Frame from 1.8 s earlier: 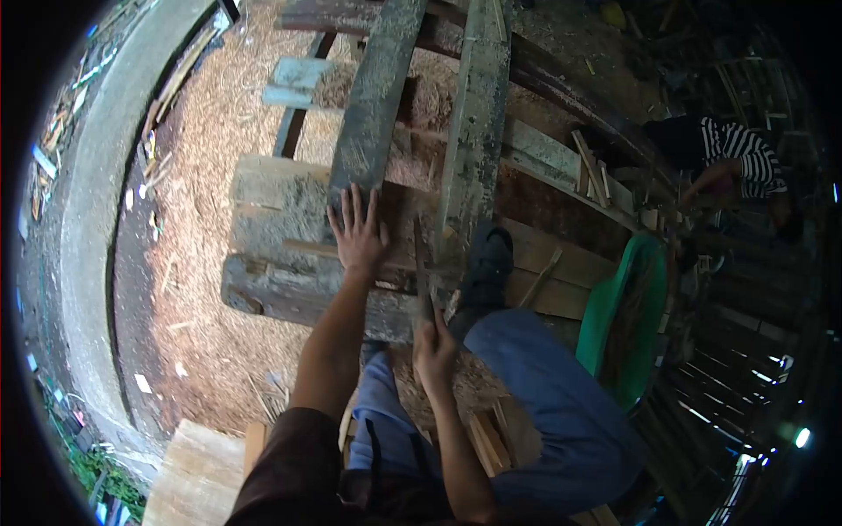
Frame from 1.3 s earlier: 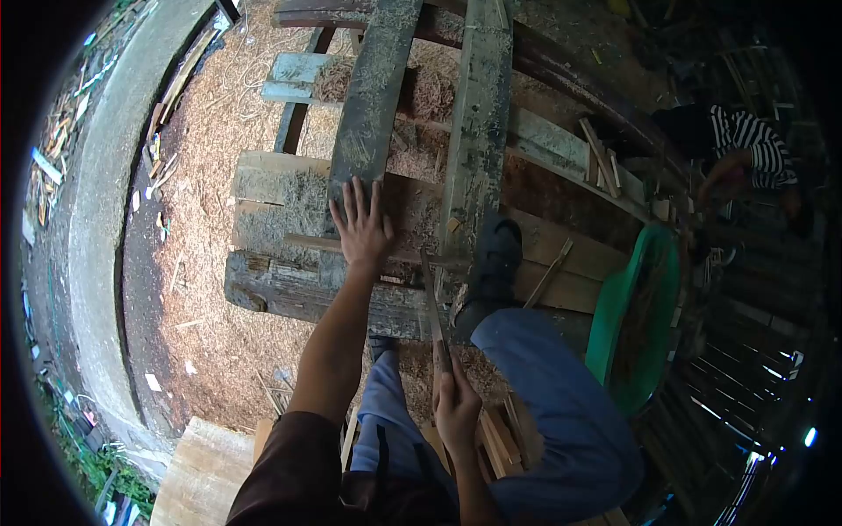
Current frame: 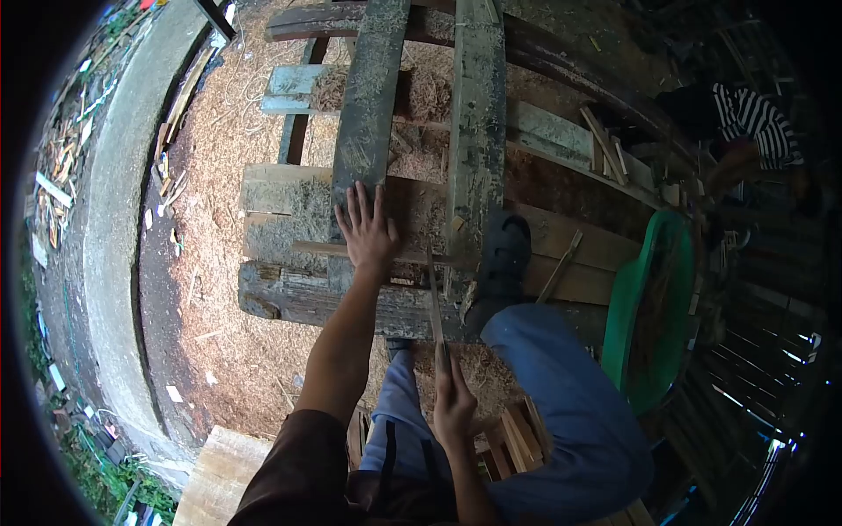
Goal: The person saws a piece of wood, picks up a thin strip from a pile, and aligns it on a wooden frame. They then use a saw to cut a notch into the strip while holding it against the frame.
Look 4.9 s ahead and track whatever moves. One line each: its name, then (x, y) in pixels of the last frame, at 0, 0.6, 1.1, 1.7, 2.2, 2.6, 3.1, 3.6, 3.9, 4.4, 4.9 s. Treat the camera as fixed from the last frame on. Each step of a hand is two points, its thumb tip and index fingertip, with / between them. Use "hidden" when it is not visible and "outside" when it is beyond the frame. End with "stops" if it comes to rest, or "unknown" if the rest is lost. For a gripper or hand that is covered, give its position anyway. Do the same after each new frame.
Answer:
hand saw: (437, 322) (440, 318) (481, 315) (486, 182) (489, 189) stops
thin brown wooden strip: (358, 251) (361, 260) (363, 251) (357, 251) (366, 278) (351, 277) (302, 513) outside outside outside outside
left hand: (386, 219)/(377, 182) (387, 221)/(376, 187) (393, 224)/(387, 195) (394, 225)/(389, 200) (396, 275)/(393, 253) (390, 299)/(379, 270) (390, 515)/(379, 520) outside outside outside outside
right hand: (439, 366)/(444, 346) (434, 347)/(446, 331) (479, 361)/(492, 337) (476, 255)/(482, 229) (445, 297)/(446, 281) (429, 321)/(434, 301) (513, 496)/(524, 500) outside outside outside outside

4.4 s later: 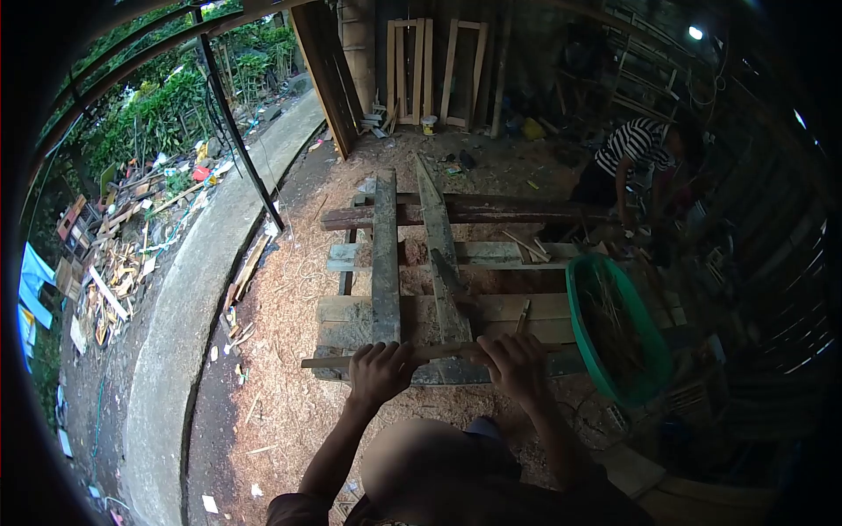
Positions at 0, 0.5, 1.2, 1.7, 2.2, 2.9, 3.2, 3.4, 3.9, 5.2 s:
thin brown wooden strip: (366, 359) (374, 371) (413, 340) (487, 339) (551, 316) (531, 324) (525, 326) (525, 322) (513, 325) (521, 327)
short wooden offcut: hidden hidden (475, 344) (510, 350) (613, 347) stops
left hand: (419, 357)/(407, 350) (422, 366)/(412, 361) (425, 339)/(419, 342) (501, 337)/(490, 341) (572, 331)/(578, 320) (520, 358)/(514, 343) (513, 349)/(512, 345) (514, 351)/(510, 349) (518, 354)/(514, 350) (520, 357)/(517, 349)
right hand: (474, 357)/(484, 340) (474, 362)/(479, 350) (477, 339)/(482, 333) (544, 329)/(550, 324) (595, 334)/(598, 318) (534, 347)/(539, 343) (526, 351)/(528, 346) (534, 345)/(537, 341) (526, 346)/(528, 344) (526, 359)/(525, 345)

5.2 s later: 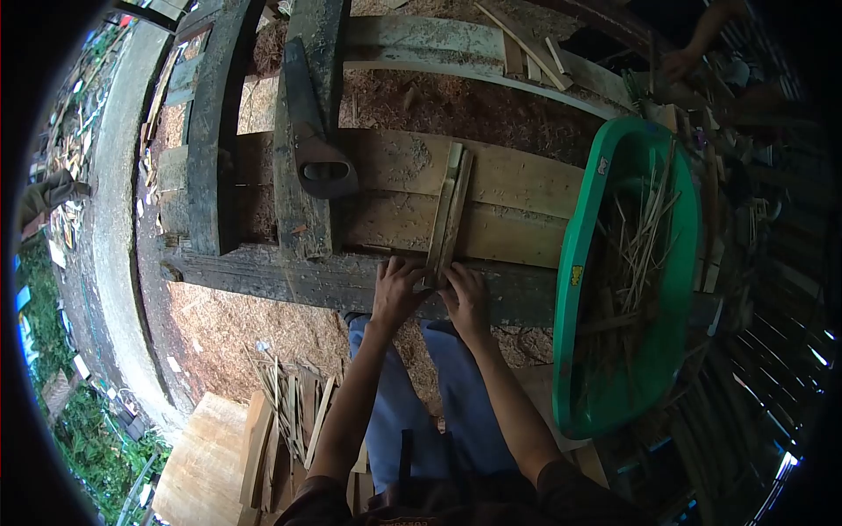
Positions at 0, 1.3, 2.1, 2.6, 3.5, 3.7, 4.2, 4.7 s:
long thin wooden strip: hidden hidden hidden hidden hidden hidden (282, 448) (239, 516)
left hand: (430, 287)/(429, 269) (403, 309)/(393, 283) (257, 385)/(244, 382) (254, 442)/(250, 441) (293, 460)/(293, 462) (288, 455)/(289, 458) (293, 448)/(294, 452) (251, 507)/(255, 514)
right hand: (442, 291)/(447, 266) (435, 306)/(438, 280) (270, 370)/(257, 356) (237, 423)/(230, 418) (275, 443)/(275, 447) (274, 441)/(276, 445) (280, 444)/(282, 447) (219, 515)/(215, 515)

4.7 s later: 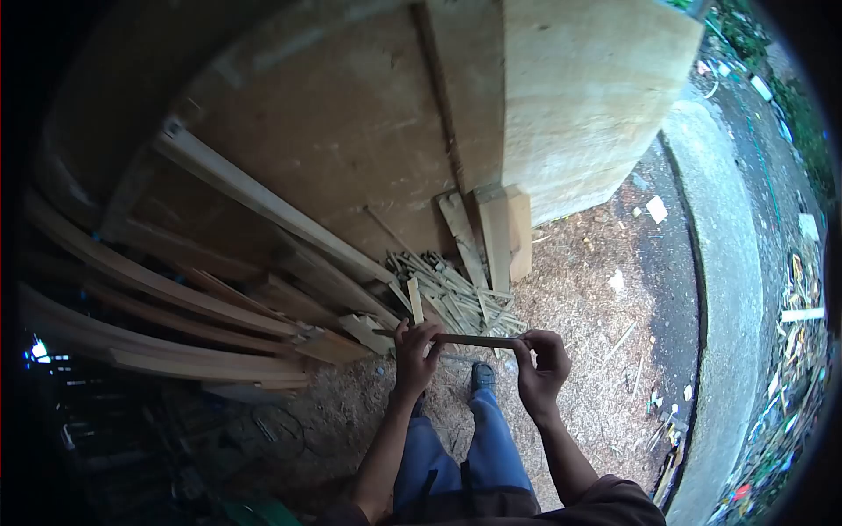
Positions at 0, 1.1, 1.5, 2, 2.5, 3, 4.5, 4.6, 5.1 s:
long thin wooden strip: (460, 339) outside outside outside outside outside outside stops
left hand: (444, 341)/(436, 318) outside outside outside outside outside outside outside outside
right hand: (511, 344)/(524, 338) outside outside outside outside outside outside stops

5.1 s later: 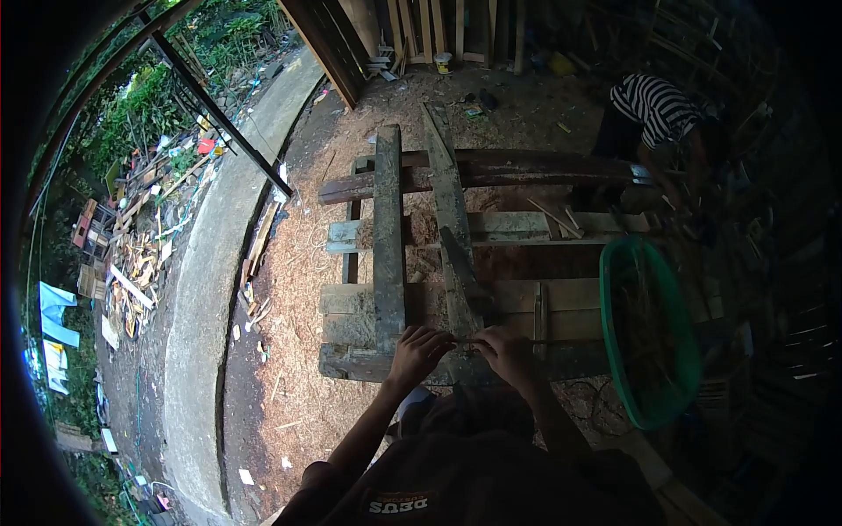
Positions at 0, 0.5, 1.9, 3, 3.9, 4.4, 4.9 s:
long thin wooden strip: (479, 342) (472, 344) (490, 321) (476, 323) (470, 322) (465, 315) (460, 310)
left hand: (448, 345)/(451, 338) (448, 345)/(451, 338) (436, 329)/(441, 323) (405, 348)/(402, 329) (436, 329)/(441, 321) (431, 312)/(433, 312) (412, 307)/(415, 303)
right hand: (476, 347)/(480, 339) (475, 352)/(481, 345) (481, 328)/(484, 324) (468, 330)/(469, 323) (479, 332)/(482, 320) (490, 321)/(503, 309) (496, 320)/(511, 306)

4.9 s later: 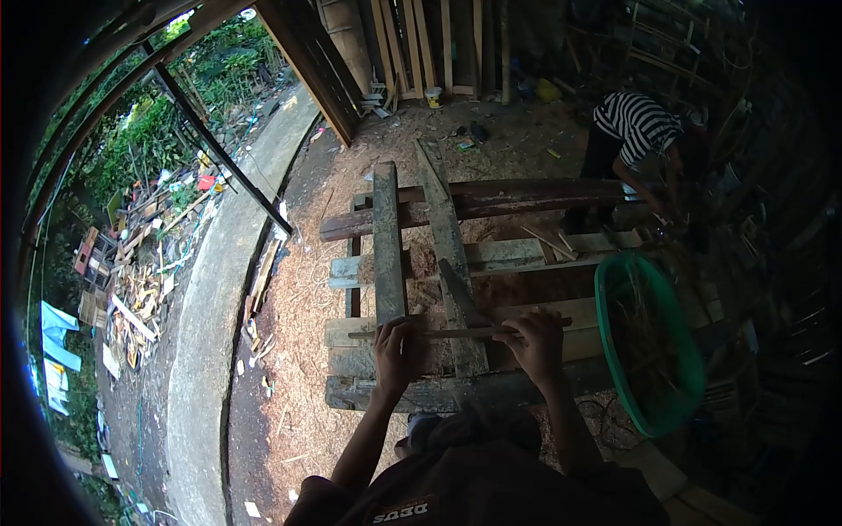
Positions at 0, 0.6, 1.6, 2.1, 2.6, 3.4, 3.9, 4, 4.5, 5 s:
long thin wooden strip: (460, 333) (463, 331) (468, 327) (460, 335) (446, 334) (432, 305) (455, 308) (464, 311) (460, 322) (449, 365)
left hand: (415, 332)/(418, 328) (448, 339)/(449, 333) (452, 335)/(455, 328) (446, 342)/(448, 333) (436, 340)/(438, 331) (412, 306)/(422, 300) (424, 318)/(423, 302) (420, 317)/(419, 303) (436, 331)/(440, 324) (422, 354)/(423, 343)
right hand: (494, 339)/(507, 325) (497, 336)/(507, 332) (498, 336)/(506, 329) (484, 343)/(490, 338) (475, 342)/(480, 337) (463, 319)/(469, 316) (485, 322)/(487, 317) (492, 325)/(496, 320) (493, 331)/(500, 323) (483, 348)/(484, 337)

